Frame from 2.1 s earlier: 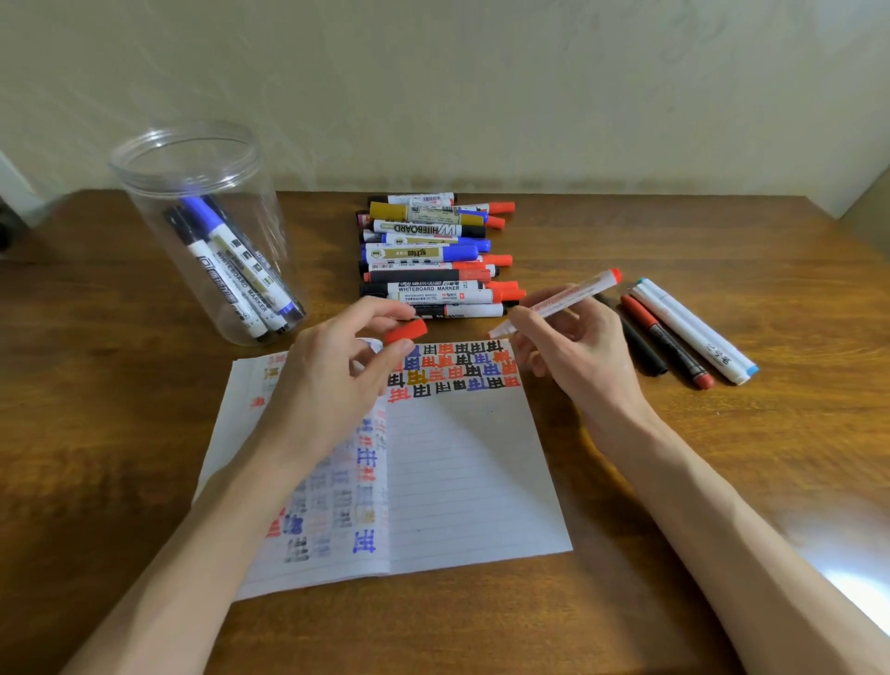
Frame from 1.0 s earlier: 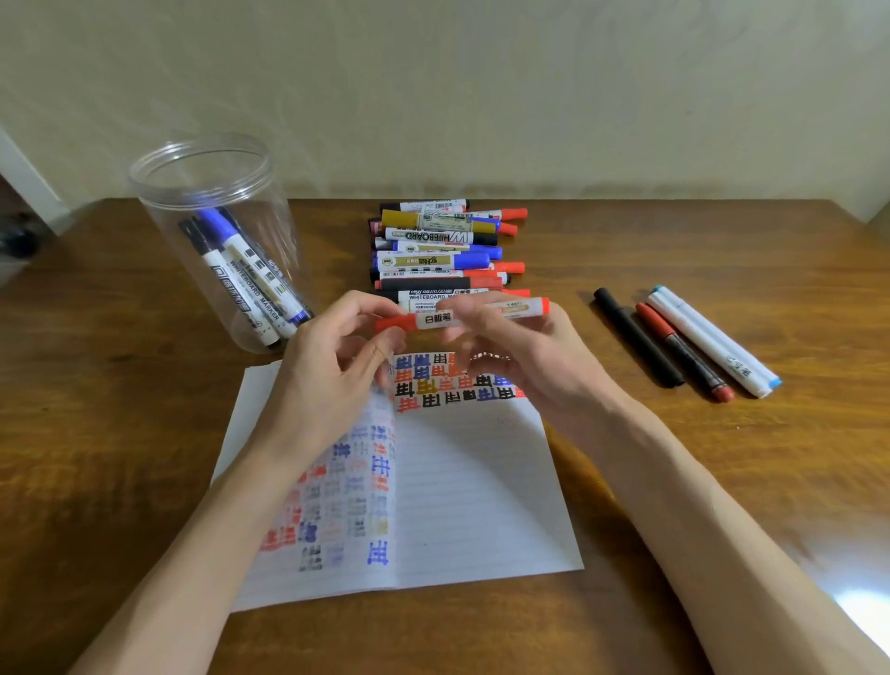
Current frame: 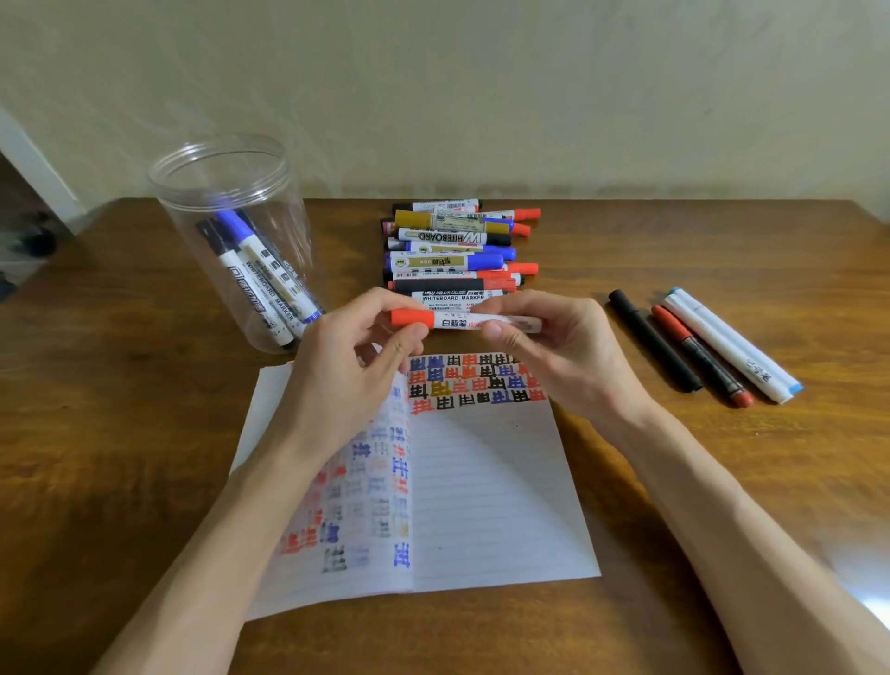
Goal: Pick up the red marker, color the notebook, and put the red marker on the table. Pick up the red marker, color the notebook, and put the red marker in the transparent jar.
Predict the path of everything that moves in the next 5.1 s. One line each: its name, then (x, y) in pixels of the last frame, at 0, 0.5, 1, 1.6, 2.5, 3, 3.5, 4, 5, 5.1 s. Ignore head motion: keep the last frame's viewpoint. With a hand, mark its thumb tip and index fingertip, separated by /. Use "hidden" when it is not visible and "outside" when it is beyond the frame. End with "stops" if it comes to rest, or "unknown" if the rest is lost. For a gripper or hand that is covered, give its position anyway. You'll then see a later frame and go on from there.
white marker with red cap: (466, 322) (250, 98) (234, 223) (248, 274) stops
red marker cap: (412, 319) (156, 33) (189, 153) (206, 227) stops
white retractable marker with red button: (473, 309) (473, 309) (473, 309) (473, 309) (469, 320) (464, 336) (469, 336) (439, 327) (481, 325) (477, 323)
left hand: (421, 328)/(424, 310) (163, 41)/(172, 30) (182, 161)/(172, 139) (385, 231)/(405, 204) (405, 348)/(412, 334) (405, 346)/(409, 335) (402, 343)/(407, 337) (403, 333)/(406, 303) (450, 370)/(447, 353) (448, 369)/(445, 354)
right hand: (491, 329)/(481, 315) (461, 338)/(450, 300) (401, 343)/(378, 308) (509, 305)/(501, 278) (523, 309)/(526, 303) (533, 312)/(534, 303) (545, 318)/(540, 314) (529, 302)/(529, 292) (471, 298)/(536, 249) (469, 298)/(534, 253)

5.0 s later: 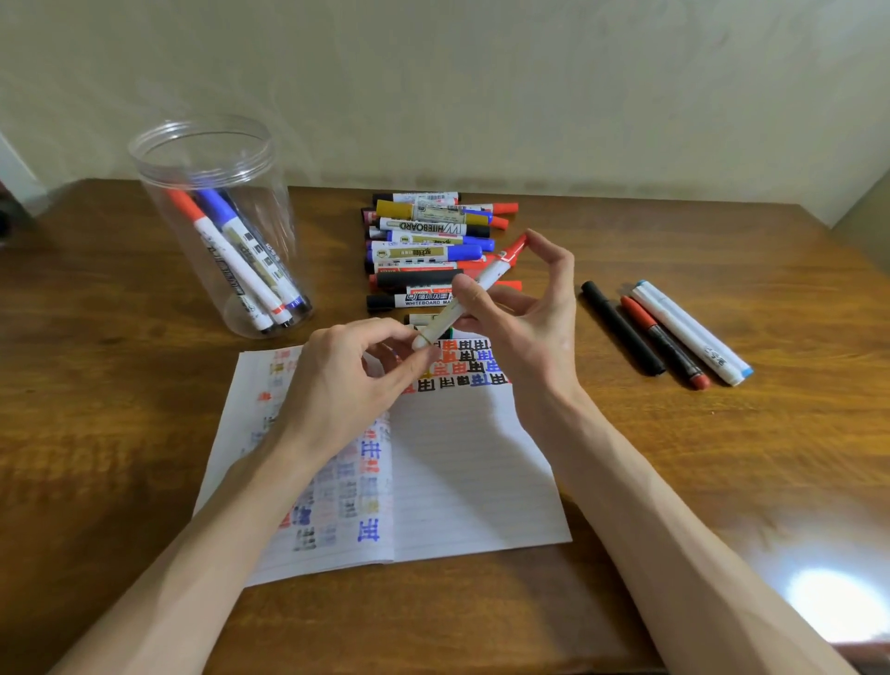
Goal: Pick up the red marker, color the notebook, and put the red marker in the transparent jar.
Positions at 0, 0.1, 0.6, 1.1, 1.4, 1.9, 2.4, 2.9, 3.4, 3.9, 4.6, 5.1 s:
white retractable marker with red button: (470, 292) (464, 289) (454, 294) (434, 303) (424, 303) (372, 346) (339, 358) (353, 361) (354, 362) (358, 366) (351, 367) (363, 362)
left hand: (433, 350)/(430, 335) (431, 350)/(427, 336) (425, 346)/(420, 337) (420, 336)/(415, 325) (404, 364)/(399, 315) (365, 343)/(380, 341) stops
right hand: (454, 281)/(516, 236) (452, 281)/(514, 240) (465, 280)/(533, 254) (461, 279)/(490, 263) (445, 307)/(440, 313) (418, 357)/(427, 368) (406, 363)/(409, 379) (415, 366)/(419, 378) (412, 371)/(415, 382) (406, 377)/(407, 388) (408, 369)/(409, 382) (415, 364)/(416, 381)

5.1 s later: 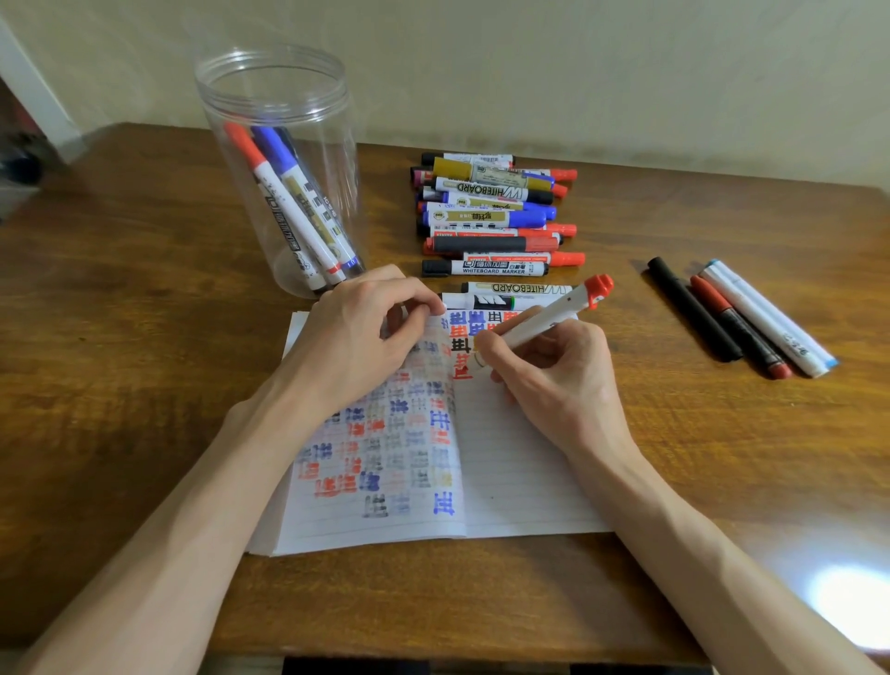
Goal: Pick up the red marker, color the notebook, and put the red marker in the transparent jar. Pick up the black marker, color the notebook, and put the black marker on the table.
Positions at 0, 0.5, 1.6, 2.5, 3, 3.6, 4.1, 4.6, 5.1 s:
white retractable marker with red button: (544, 319) (547, 318) (539, 303) (521, 282) (498, 249) outside (270, 78) (296, 186) (296, 186)
left hand: (428, 305)/(444, 304) (428, 305)/(444, 304) (452, 342)/(448, 307) (467, 277)/(487, 274) (506, 258)/(510, 246) outside (283, 64)/(256, 53) (306, 63)/(259, 13) (512, 312)/(522, 321)
right hand: (483, 335)/(485, 352) (486, 336)/(489, 353) (520, 292)/(589, 241) (506, 275)/(555, 222) (482, 292)/(529, 178) (505, 262)/(525, 201) (515, 268)/(523, 233) (537, 272)/(535, 250) (529, 298)/(532, 274)

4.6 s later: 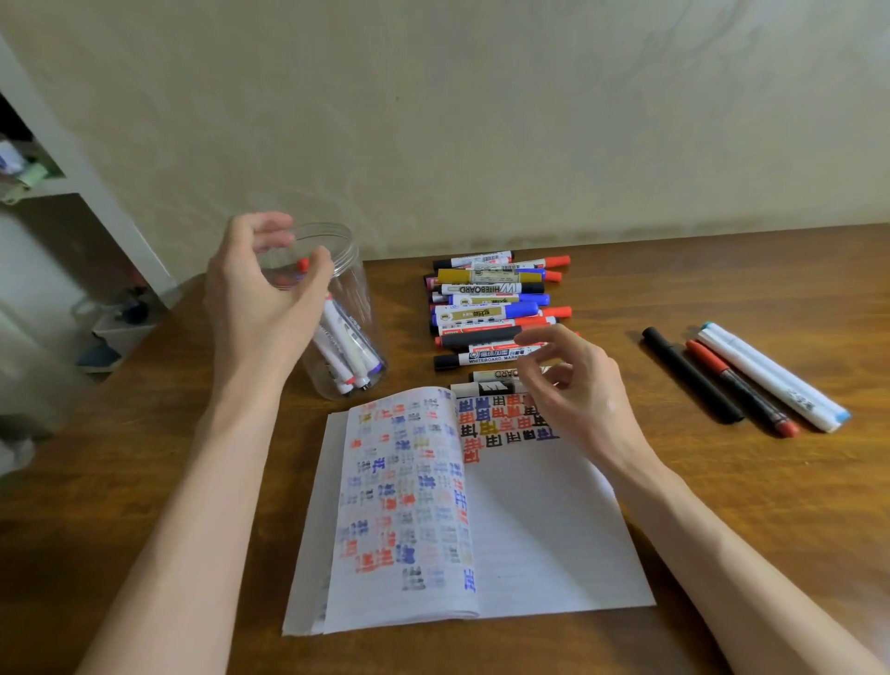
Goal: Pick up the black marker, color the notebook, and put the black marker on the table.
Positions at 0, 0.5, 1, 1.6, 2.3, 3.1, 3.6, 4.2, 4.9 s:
black and white marker with white cap: (496, 386) (496, 386) (498, 376) (518, 357) (617, 322) (562, 391) (552, 395) (553, 396) (545, 399)
white marker cap: hidden hidden (459, 380) (458, 380) (429, 382) (432, 400) (447, 401) stops
left hand: (318, 246)/(286, 219) (495, 404)/(504, 411) (465, 401)/(450, 357) (467, 386)/(466, 377) (429, 385)/(436, 414) (440, 395)/(436, 409) (457, 399)/(450, 411) stops
right hand: (523, 361)/(519, 342) (524, 382)/(525, 360) (523, 375)/(521, 367) (536, 344)/(532, 340) (579, 317)/(573, 347) (502, 412)/(509, 429) (494, 414)/(503, 430) (496, 418)/(505, 434) (485, 423)/(496, 439)

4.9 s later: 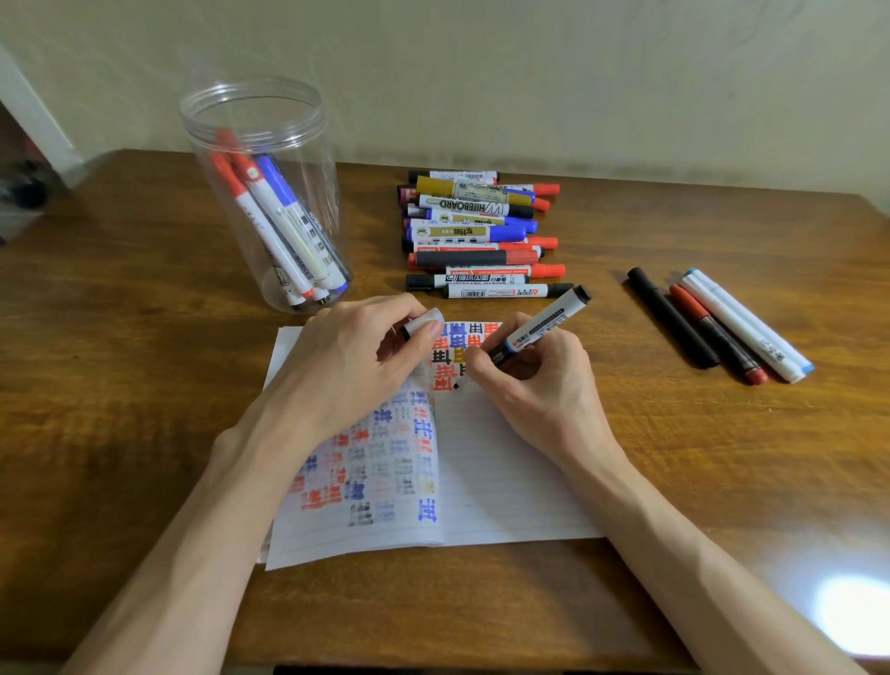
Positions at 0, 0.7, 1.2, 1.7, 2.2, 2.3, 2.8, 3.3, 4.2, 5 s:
black and white marker with white cap: (535, 326) (542, 324) (538, 325) (541, 323) (547, 320) (546, 321) (563, 308) (514, 313) (508, 332) (631, 291)
white marker cap: (424, 322) (424, 323) (424, 323) (424, 324) (424, 325) (425, 326) (435, 329) (433, 323) (438, 331) (596, 260)
left hand: (440, 322)/(431, 329) (442, 320)/(432, 332) (442, 321)/(432, 331) (442, 322)/(432, 329) (444, 323)/(434, 331) (445, 323)/(435, 330) (444, 346)/(449, 319) (447, 333)/(449, 312) (442, 334)/(443, 321) (442, 363)/(447, 301)
right hand: (467, 347)/(480, 364) (473, 339)/(485, 355) (472, 344)/(482, 362) (475, 344)/(489, 361) (484, 340)/(498, 359) (482, 342)/(495, 360) (506, 299)/(506, 327) (495, 307)/(479, 310) (510, 342)/(506, 332) (624, 296)/(636, 291)

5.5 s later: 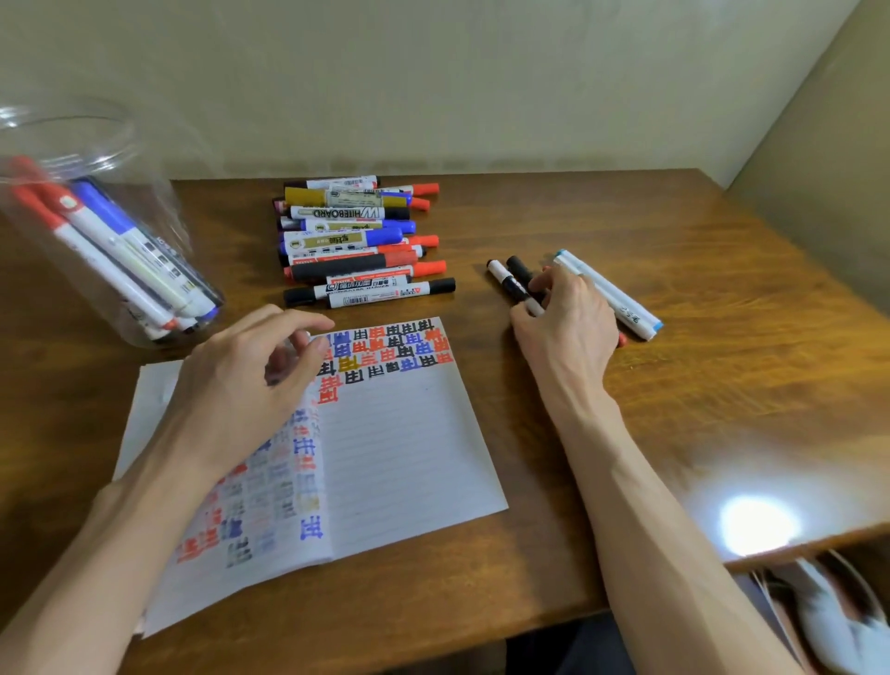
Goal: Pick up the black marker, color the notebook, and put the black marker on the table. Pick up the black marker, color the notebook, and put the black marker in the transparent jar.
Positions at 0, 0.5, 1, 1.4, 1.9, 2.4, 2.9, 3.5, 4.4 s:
white marker with black cap: (389, 292) (389, 292) (397, 308) (404, 296) (401, 311) (380, 298) (391, 298) (394, 300) (397, 328)
black marker cap: (442, 285) (442, 285) (453, 308) (343, 340) (320, 345) (321, 344) (322, 342) (328, 341) (295, 334)
left hand: (329, 345)/(334, 323) (318, 340)/(328, 326) (322, 340)/(331, 325) (359, 368)/(348, 332) (328, 344)/(341, 351) (340, 360)/(338, 346) (328, 349)/(345, 350) (330, 342)/(340, 363) (302, 333)/(307, 350)
right hand: (530, 303)/(536, 284) (433, 303)/(428, 265) (430, 304)/(432, 290) (365, 323)/(366, 325) (350, 325)/(352, 343) (362, 311)/(358, 309) (362, 323)/(358, 308) (352, 326)/(356, 312) (366, 346)/(363, 355)

